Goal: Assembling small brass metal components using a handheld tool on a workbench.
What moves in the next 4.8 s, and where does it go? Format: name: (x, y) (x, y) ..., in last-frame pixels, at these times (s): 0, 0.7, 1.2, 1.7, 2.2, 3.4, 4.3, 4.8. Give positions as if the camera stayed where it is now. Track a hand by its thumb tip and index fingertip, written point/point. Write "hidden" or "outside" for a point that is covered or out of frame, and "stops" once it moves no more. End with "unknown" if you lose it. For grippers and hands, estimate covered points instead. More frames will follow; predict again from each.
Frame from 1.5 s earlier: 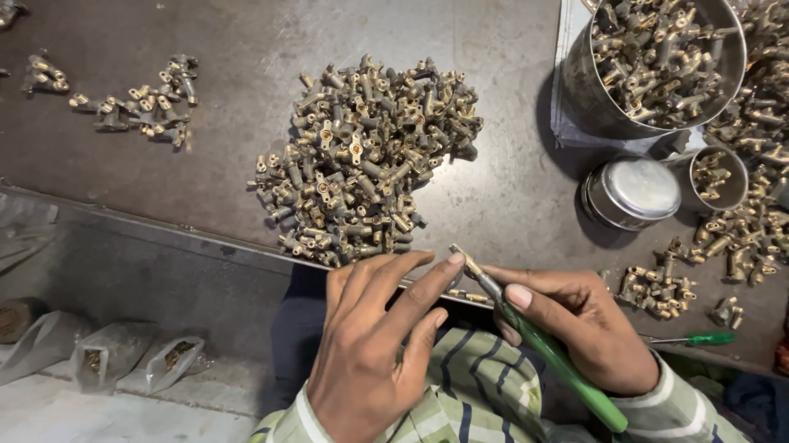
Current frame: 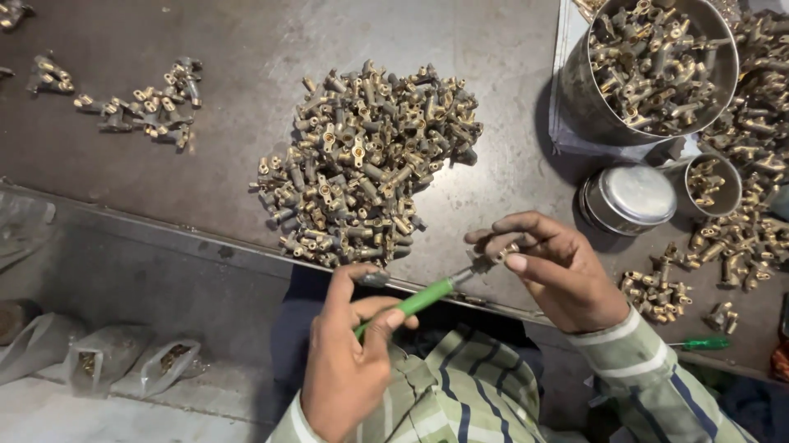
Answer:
green-handled tool: (415, 303) (440, 292) (430, 299) (433, 287) (423, 302) (412, 286) (405, 287) (381, 295)
flanged brass valve body: (496, 257) (495, 240) (519, 221) (494, 251) (531, 224) (570, 183) hidden hidden
left hand: (390, 309)/(378, 271) (417, 306)/(409, 272) (418, 310)/(400, 273) (382, 305)/(406, 283) (412, 309)/(399, 270) (405, 297)/(381, 256) (393, 297)/(369, 258) (371, 305)/(348, 271)
right hand: (506, 252)/(494, 223) (514, 238)/(500, 228) (551, 206)/(530, 198) (513, 244)/(498, 241) (556, 223)/(540, 200) (587, 186)/(578, 176) (640, 49)/outside (702, 54)/(702, 58)

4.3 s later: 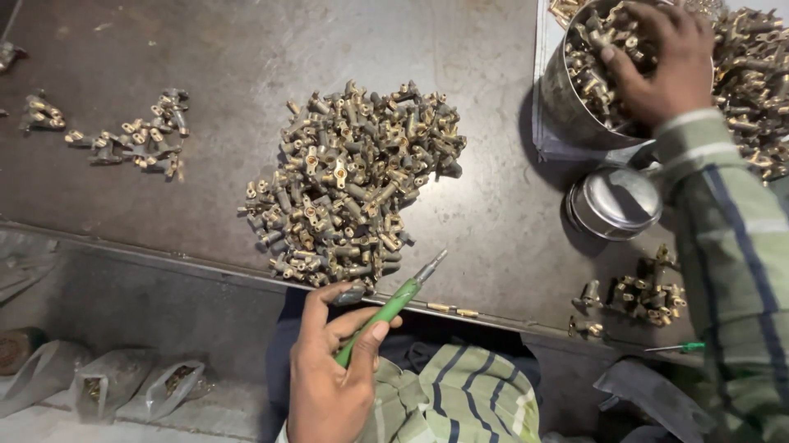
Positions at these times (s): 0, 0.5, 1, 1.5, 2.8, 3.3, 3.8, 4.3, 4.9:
green-handled tool: (391, 309) (369, 317) (359, 315) (368, 308) (348, 287) (328, 295) (321, 311) (400, 314) (417, 336)
flanged brass valve body: hidden hidden hidden hidden hidden hidden hidden (486, 245) (450, 290)
left hand: (379, 320)/(354, 281) (359, 328)/(335, 294) (349, 328)/(323, 296) (358, 321)/(332, 283) (339, 290)/(305, 265) (319, 309)/(287, 283) (313, 328)/(281, 300) (391, 321)/(363, 287) (396, 349)/(382, 311)
right hand: (615, 57)/(634, 9) (671, 62)/(673, 65) (687, 388)/(673, 396) unknown

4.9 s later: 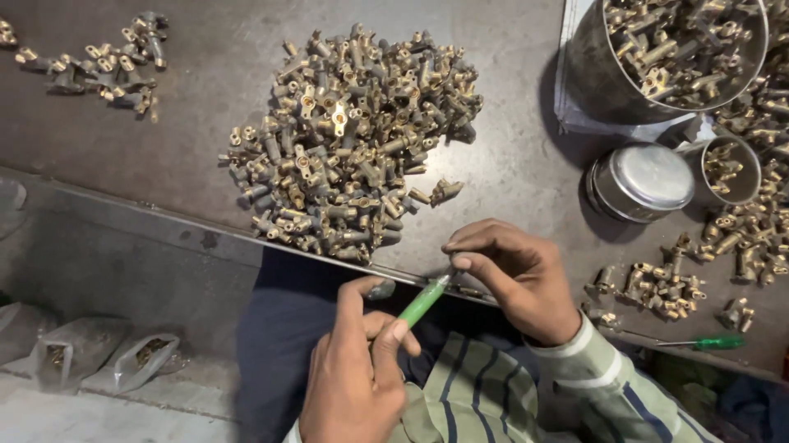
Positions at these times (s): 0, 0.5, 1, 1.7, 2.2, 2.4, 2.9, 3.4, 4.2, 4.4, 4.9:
green-handled tool: (417, 310) (387, 316) (419, 320) (431, 296) (543, 323) (553, 354) (557, 360) (522, 339) (437, 286) stops
flanged brass valve body: (457, 262) (438, 264) (483, 265) (535, 235) hidden hidden hidden hidden (520, 237) (502, 248) (500, 247)
tapered brass plug: hidden hidden hidden (473, 237) (496, 229) (484, 255) (483, 267) (488, 217) hidden hidden hidden
left hand: (392, 323)/(379, 280) (370, 335)/(353, 295) (418, 341)/(394, 294) (419, 311)/(392, 259) (442, 322)/(421, 248) (448, 323)/(444, 249) (460, 320)/(474, 255) (481, 330)/(447, 244) (412, 295)/(411, 268) (405, 300)/(394, 268) (403, 294)/(406, 271)
right hand: (465, 262)/(456, 254) (486, 242)/(468, 226) (489, 267)/(476, 238) (548, 223)/(524, 198) (535, 277)/(504, 255) (530, 303)/(500, 269) (528, 305)/(495, 276) (520, 277)/(487, 260) (542, 236)/(513, 204) (535, 238)/(500, 228) (515, 247)/(501, 236)

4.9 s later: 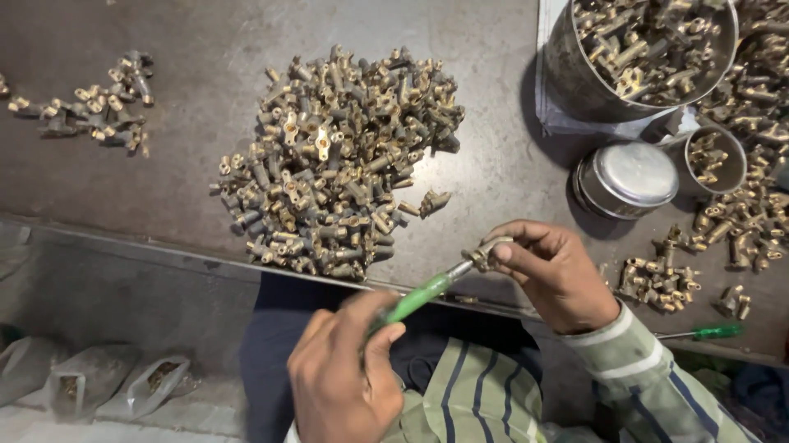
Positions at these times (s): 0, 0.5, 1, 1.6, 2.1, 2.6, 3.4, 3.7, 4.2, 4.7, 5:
green-handled tool: (414, 300) (430, 309) (419, 314) (426, 319) (432, 322) (421, 299) (430, 319) (421, 308) (432, 314) (435, 317) (430, 307)
flanged brass valve body: (487, 252) (493, 248) (521, 224) (497, 268) (490, 259) (486, 245) (509, 267) (482, 265) (489, 257) (542, 211) (491, 260)
left hand: (386, 310)/(385, 290) (405, 321)/(394, 289) (409, 325)/(388, 285) (415, 324)/(393, 286) (410, 335)/(406, 298) (414, 320)/(403, 274) (420, 332)/(404, 283) (398, 318)/(399, 284) (413, 331)/(404, 297) (412, 325)/(411, 278) (417, 330)/(409, 296)
right hand: (501, 252)/(487, 241) (513, 246)/(496, 236) (551, 214)/(529, 208) (508, 258)/(487, 219) (508, 259)/(491, 242) (508, 243)/(495, 235) (560, 258)/(502, 245) (505, 246)/(493, 239) (503, 255)/(489, 241) (584, 201)/(560, 195) (510, 262)/(493, 247)

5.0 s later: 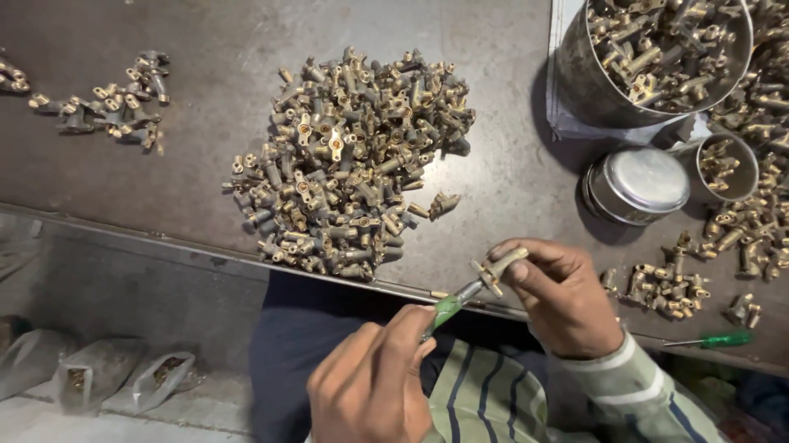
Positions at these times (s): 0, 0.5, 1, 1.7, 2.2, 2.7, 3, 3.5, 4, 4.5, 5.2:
green-handled tool: (440, 313) (561, 216) (391, 292) (389, 296) (365, 307) (415, 310) (394, 323) (413, 298) (370, 339) (445, 316) (552, 384)
flanged brass valve body: (499, 267) (676, 120) hidden hidden hidden hidden hidden hidden hidden hidden hidden
flanged brass valve body: (445, 204) (445, 204) (445, 204) (482, 218) (479, 220) (476, 222) (473, 226) (457, 250) (413, 290) hidden hidden
tapered brass plug: (419, 210) (419, 210) (419, 210) (419, 210) (444, 223) (470, 273) (447, 264) (460, 260) (473, 256) (485, 252) (470, 293)
left hand: (426, 335)/(419, 302) (515, 272)/(531, 186) (383, 314)/(362, 261) (383, 308)/(358, 265) (360, 323)/(332, 285) (396, 335)/(401, 283) (393, 332)/(371, 289) (408, 319)/(393, 283) (364, 353)/(344, 324) (431, 335)/(406, 282) (440, 337)/(448, 275)
right hand: (519, 269)/(502, 254) (562, 229)/(532, 229) (500, 224)/(490, 213) (478, 234)/(483, 197) (451, 230)/(449, 214) (479, 278)/(465, 266) (493, 209)/(494, 192) (468, 277)/(466, 258) (477, 255)/(463, 241) (481, 295)/(454, 294) (508, 337)/(486, 299)

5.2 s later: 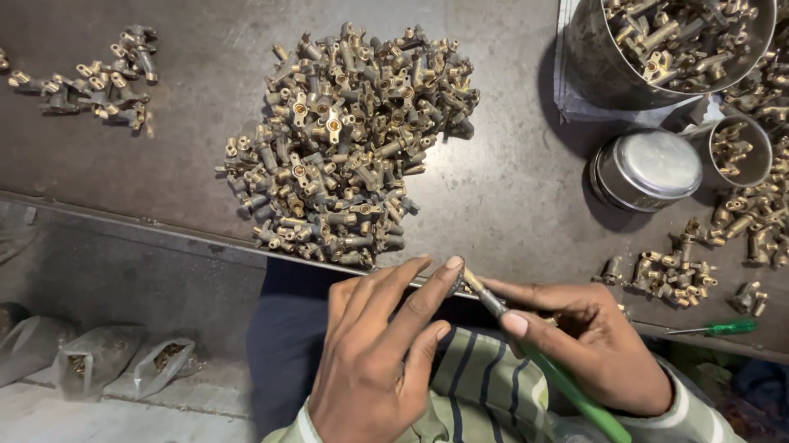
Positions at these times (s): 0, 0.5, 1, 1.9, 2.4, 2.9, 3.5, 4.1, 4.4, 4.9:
green-handled tool: (555, 373) (549, 365) (402, 290) (420, 309) (422, 297) (434, 299) (425, 286) (407, 285) (394, 294) (361, 306)
flanged brass valve body: hidden hidden (490, 248) (508, 250) (499, 238) (504, 237) (488, 234) (619, 118) hidden hidden
tapered brass plug: (472, 281) (469, 259) (469, 216) hidden hidden hidden hidden hidden hidden hidden
left hand: (441, 326)/(449, 262) (455, 336)/(458, 268) (389, 303)/(368, 271) (392, 316)/(379, 275) (409, 295)/(392, 260) (417, 305)/(403, 268) (401, 305)/(394, 280) (399, 296)/(372, 252) (385, 307)/(361, 267) (358, 317)/(327, 282)
right hand: (510, 325)/(488, 287) (509, 310)/(480, 274) (508, 238)/(478, 222) (526, 253)/(507, 217) (519, 236)/(504, 222) (525, 228)/(512, 218) (543, 209)/(502, 199) (650, 122)/(651, 109) (677, 74)/(692, 70) (418, 212)/(420, 197)

